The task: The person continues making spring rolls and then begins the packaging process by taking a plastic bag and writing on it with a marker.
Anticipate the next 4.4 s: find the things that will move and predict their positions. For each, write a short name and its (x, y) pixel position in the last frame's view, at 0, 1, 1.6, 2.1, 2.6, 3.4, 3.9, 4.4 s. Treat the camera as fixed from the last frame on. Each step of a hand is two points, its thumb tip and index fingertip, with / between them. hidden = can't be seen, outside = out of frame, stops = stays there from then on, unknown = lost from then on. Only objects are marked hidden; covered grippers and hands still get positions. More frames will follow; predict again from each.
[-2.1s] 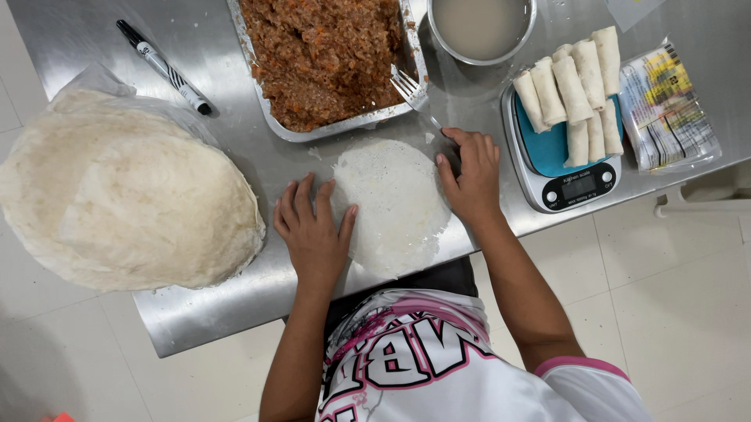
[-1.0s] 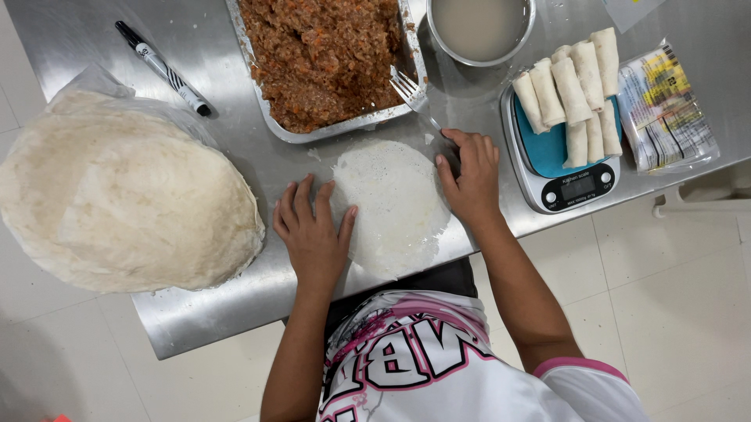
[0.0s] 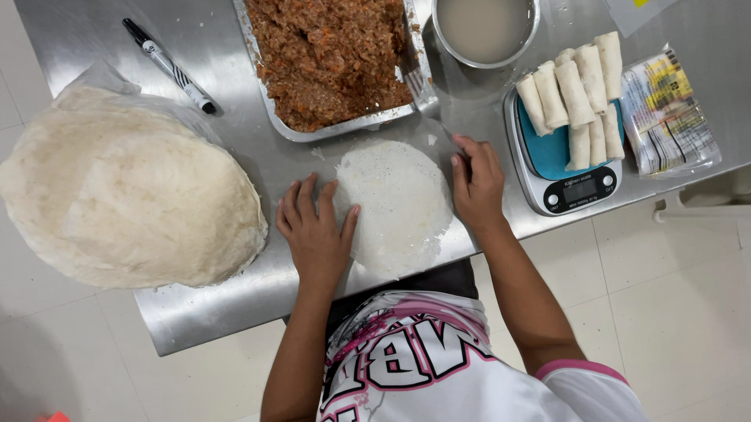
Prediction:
metal fork: (441, 122) (462, 110) (432, 106) (427, 137) (439, 86) (412, 95) (430, 116) (427, 93)
right hand: (457, 155)/(453, 139) (492, 139)/(479, 127) (476, 134)/(458, 117) (461, 161)/(448, 140) (462, 116)/(447, 90) (443, 122)/(422, 105) (449, 136)/(442, 119) (454, 105)/(442, 97)

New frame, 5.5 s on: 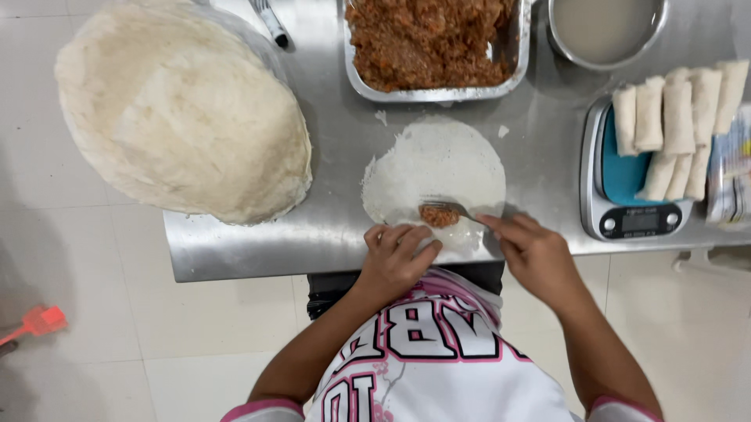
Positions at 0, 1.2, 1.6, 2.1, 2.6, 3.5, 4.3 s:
single wrapper / new spring roll: (434, 188) (436, 174) (433, 170) (431, 168) (434, 176) (438, 165) (435, 165)
metal fork: (473, 217) (528, 103) stops
left hand: (434, 243)/(434, 248) (409, 203)/(386, 206) (406, 209)/(414, 195) (428, 209)/(431, 201) (430, 209)/(438, 202) (421, 152)/(426, 154) (416, 180)/(435, 164)
right hand: (502, 235)/(484, 223) (461, 201)/(488, 209) (460, 202)/(461, 193) (432, 209)/(432, 205) (445, 208)/(438, 200) (459, 157)/(457, 155) (505, 124)/(539, 75)

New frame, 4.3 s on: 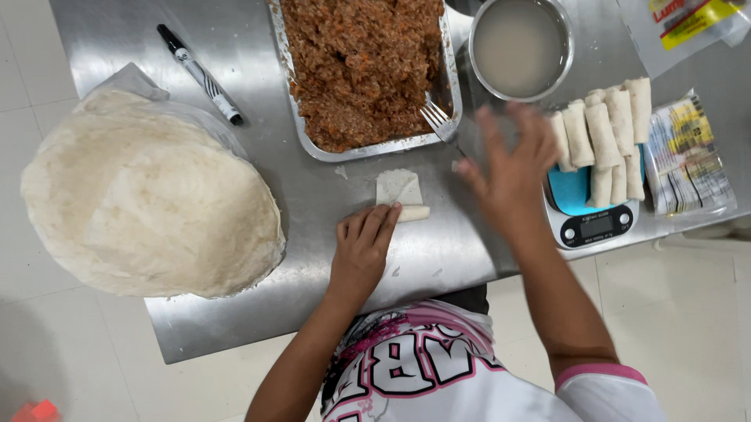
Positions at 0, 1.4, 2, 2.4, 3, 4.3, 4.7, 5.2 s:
left hand: (385, 224)/(399, 208) (401, 231)/(400, 217) (386, 218)/(400, 205) (386, 222)/(397, 199) (389, 222)/(398, 198) (389, 224)/(397, 195) (390, 223)/(397, 193) (270, 245)/(255, 234)
right hand: (453, 166)/(474, 117) (415, 223)/(413, 218) (415, 216)/(407, 204) (417, 211)/(408, 197) (418, 210)/(409, 197) (418, 210)/(408, 196) (411, 211)/(405, 195) (459, 220)/(467, 205)

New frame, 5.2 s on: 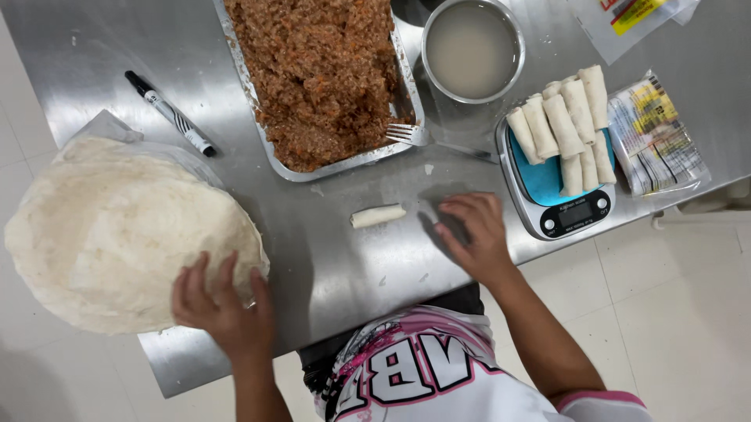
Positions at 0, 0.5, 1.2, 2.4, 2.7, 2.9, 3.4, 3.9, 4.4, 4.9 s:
single wrapper / new spring roll: (378, 216) (498, 207) (561, 175) stops
small stack of round wrappers: (170, 258) (178, 257) (172, 249) (399, 255) (397, 254) (392, 248) stops
bunch of spring rolls: (559, 117) (559, 117) (559, 117) (559, 117) (559, 117) (559, 117) (570, 113) stops
left hand: (249, 265)/(234, 256) (248, 287)/(169, 281) (123, 273)/(90, 288) (347, 260)/(340, 240) (344, 259)/(336, 236) (384, 255)/(377, 228) (551, 159)/(552, 73) (557, 154)/(547, 91) (556, 156)/(545, 83) (441, 205)/(443, 182)
right hand: (434, 223)/(440, 208) (498, 222)/(508, 214) (552, 190)/(575, 182) (562, 183)/(567, 183) (568, 175)/(577, 165) (564, 152)/(561, 132) (579, 143)/(578, 136) (580, 134)/(572, 131) (577, 135)/(573, 133) (575, 174)/(573, 154)

